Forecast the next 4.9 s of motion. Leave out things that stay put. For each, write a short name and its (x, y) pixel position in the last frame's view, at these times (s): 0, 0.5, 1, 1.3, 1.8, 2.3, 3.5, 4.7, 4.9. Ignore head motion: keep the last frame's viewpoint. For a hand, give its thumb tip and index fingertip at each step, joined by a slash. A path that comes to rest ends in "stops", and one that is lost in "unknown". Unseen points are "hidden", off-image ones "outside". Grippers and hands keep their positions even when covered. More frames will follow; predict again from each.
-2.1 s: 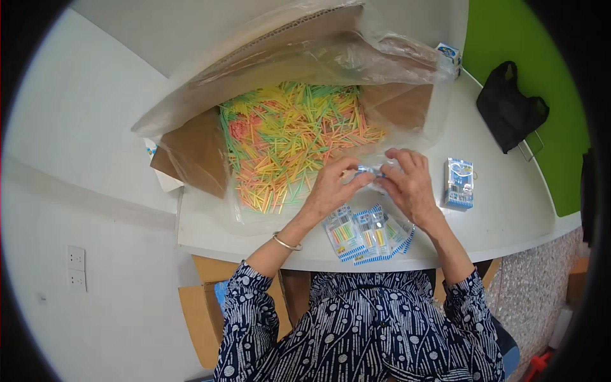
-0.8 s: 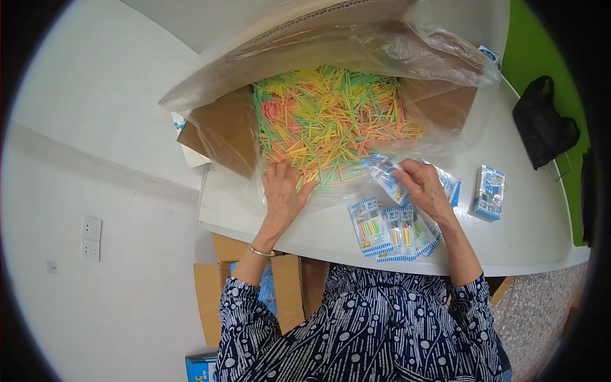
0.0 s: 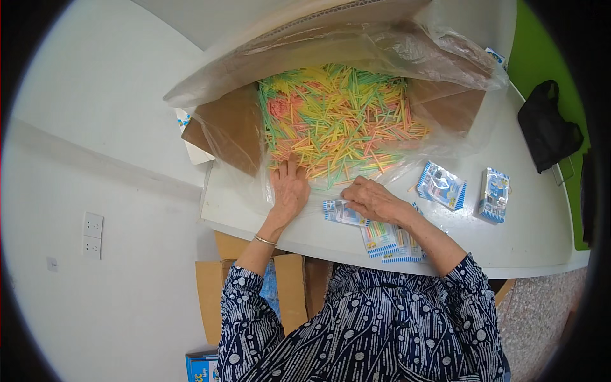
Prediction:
blue and clear plastic packet: (345, 213) (346, 214) (345, 213) (346, 206) (368, 133) (373, 129) (376, 169) (379, 181) (380, 183)
bunch of colorful sticks: hidden hidden hidden (276, 138) (342, 138) (343, 139) (339, 139) (343, 159) (363, 171)
left hand: (305, 182)/(300, 170) (301, 187)/(298, 167) (288, 173)/(293, 162) (283, 147)/(283, 135) (341, 123)/(343, 123) (351, 132)/(343, 121) (328, 118)/(343, 123) (343, 144)/(354, 145) (361, 154)/(370, 149)
right hand: (351, 207)/(353, 203) (351, 208)/(356, 205) (351, 207)/(356, 203) (350, 200)/(349, 195) (366, 138)/(358, 135) (369, 136)/(365, 131) (382, 171)/(377, 174) (388, 181)/(382, 182) (388, 183)/(381, 183)

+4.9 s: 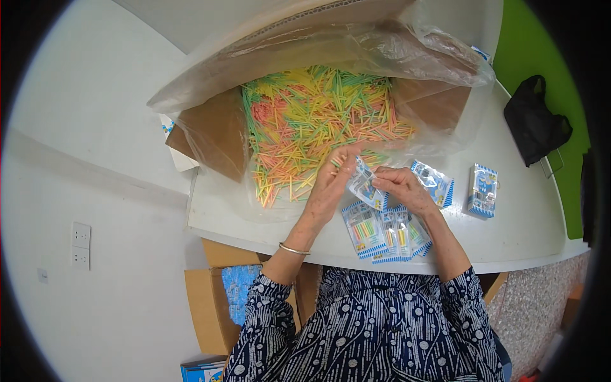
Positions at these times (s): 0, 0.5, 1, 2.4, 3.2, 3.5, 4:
blue and clear plastic packet: (367, 184) (366, 183) (384, 173) (364, 192) (362, 200) (361, 226) (357, 231)
blue and clear plastic packet: (432, 182) (432, 182) (432, 182) (432, 182) (432, 182) (423, 181) (403, 176)
left hand: (347, 156)/(355, 151) (363, 173)/(363, 155) (285, 183)/(284, 179) (333, 145)/(323, 124) (362, 191)/(362, 170) (355, 218)/(354, 201) (394, 186)/(388, 168)
right hand: (374, 184)/(367, 184) (371, 188)/(365, 187) (380, 178)/(375, 182) (359, 197)/(357, 201) (368, 207)/(375, 206) (427, 186)/(433, 174) (415, 186)/(417, 171)

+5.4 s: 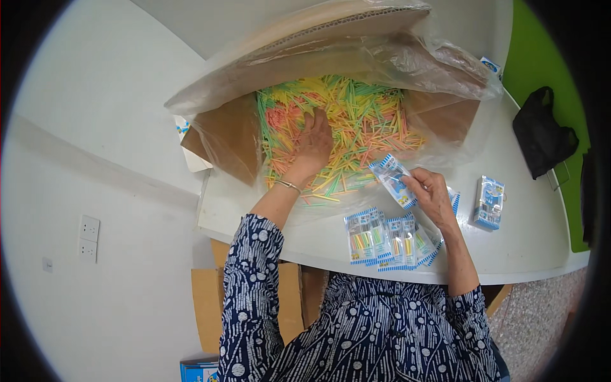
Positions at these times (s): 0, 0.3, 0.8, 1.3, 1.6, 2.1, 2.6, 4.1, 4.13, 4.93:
blue and clear plastic packet: (394, 180) (395, 176) (384, 135) (382, 130) (375, 134) (388, 171) (392, 177) stops
bunch of colorful sticks: hidden (300, 121) (336, 125) (349, 144) (328, 130) (350, 128) (355, 139) (383, 180) (384, 182) hidden
left hand: (313, 133)/(315, 117) (314, 137)/(314, 125) (336, 113)/(340, 117) (351, 130)/(357, 130) (324, 114)/(336, 119) (344, 107)/(360, 115) (356, 120)/(373, 129) (374, 157)/(376, 147) (374, 158)/(374, 146) (387, 168)/(384, 148)
right hand: (404, 179)/(403, 185) (406, 175)/(407, 181) (384, 140)/(376, 138) (374, 134)/(366, 130) (382, 136)/(376, 139) (391, 170)/(385, 175) (392, 177)/(384, 177) (394, 180)/(386, 183) (394, 178)/(386, 182) (387, 189)/(381, 187)

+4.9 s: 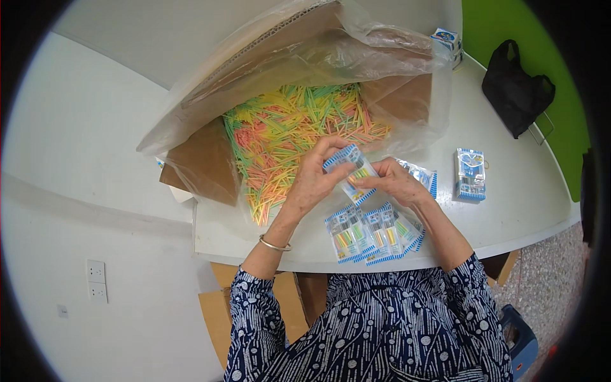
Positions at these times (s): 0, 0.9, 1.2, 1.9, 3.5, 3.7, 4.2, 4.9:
blue and clear plastic packet: (351, 174) (347, 215) (341, 236) (332, 238) stops
blue and clear plastic packet: (420, 178) (420, 178) (403, 177) (387, 179) (360, 184) (361, 171) (332, 134) (332, 138)
bunch of colorful sticks: hidden hidden hidden hidden hidden (267, 139) (299, 139) (293, 140)
left hand: (351, 165)/(345, 145) (346, 207)/(346, 191) (341, 221)/(340, 203) (381, 186)/(380, 185) (287, 155)/(287, 142) (282, 151)/(280, 145) (303, 132)/(304, 128) (290, 127)/(299, 125)
right hand: (357, 185)/(352, 184) (358, 221)/(357, 217) (412, 180)/(416, 174) (398, 186)/(400, 166) (370, 178)/(373, 190) (370, 167)/(367, 178) (332, 135)/(326, 132) (338, 137)/(333, 136)

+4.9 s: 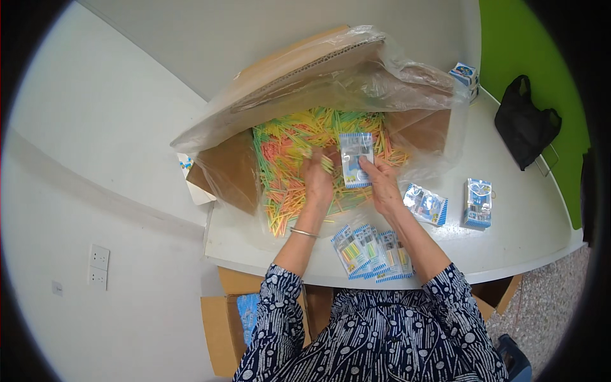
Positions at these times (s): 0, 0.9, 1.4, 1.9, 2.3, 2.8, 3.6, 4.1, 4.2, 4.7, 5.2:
blue and clear plastic packet: (357, 159) (370, 201) (370, 205) (369, 202) (368, 203) (366, 222) (342, 247) stops
blue and clear plastic packet: (424, 203) (424, 203) (424, 203) (424, 203) (424, 203) (424, 203) (416, 202) (416, 202) (416, 201) (422, 199) (375, 190)
bunch of colorful sticks: (319, 158) (343, 167) (337, 171) (361, 183) hidden hidden hidden hidden hidden hidden hidden
bunch of mostly yellow sticks: hidden hidden hidden hidden hidden hidden hidden hidden hidden (292, 156) (318, 173)
left hand: (317, 145)/(325, 144) (352, 161)/(367, 166) (343, 164)/(356, 168) (352, 173)/(360, 169) (364, 179)/(366, 176) (371, 212)/(370, 194) (308, 186)/(306, 171) (309, 178)/(309, 167) (309, 177)/(310, 167) (298, 166)/(295, 162) (307, 156)/(313, 157)
right hand: (362, 159)/(356, 158) (375, 197)/(368, 200) (374, 199)/(368, 206) (375, 200)/(367, 204) (372, 200)/(363, 198) (362, 226)/(368, 233) (427, 204)/(431, 196) (429, 197)/(431, 192) (430, 196)/(431, 193) (432, 193)/(436, 186) (379, 186)/(375, 183)

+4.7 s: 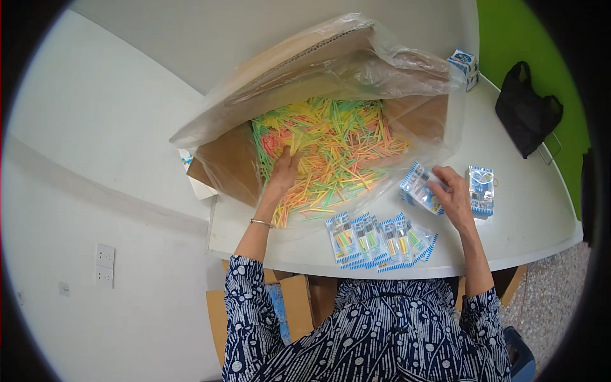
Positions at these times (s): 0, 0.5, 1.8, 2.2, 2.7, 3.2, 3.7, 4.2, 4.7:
blue and clear plastic packet: (422, 187) (374, 178) (370, 182) (372, 181) (365, 178) (377, 169) (376, 170) (376, 177) (367, 188)
bunch of mostly yellow sticks: (292, 148) (319, 164) (332, 159) (337, 156) (352, 161) hidden hidden hidden hidden
few green sticks: hidden hidden hidden hidden hidden hidden hidden (313, 166) (350, 149)
left hand: (298, 158)/(295, 154) (307, 147)/(313, 148) (330, 146)/(341, 151) (347, 157)/(357, 161) (362, 177)/(361, 166) (338, 169)/(341, 162) (328, 195)/(326, 193) (315, 174)/(314, 172) (354, 160)/(344, 138)
right hand: (433, 181)/(437, 174) (379, 175)/(375, 172) (376, 183)/(373, 188) (378, 182)/(373, 186) (374, 174)/(366, 170) (380, 173)/(373, 171) (381, 174)/(374, 170) (378, 179)/(371, 179) (370, 189)/(364, 191)

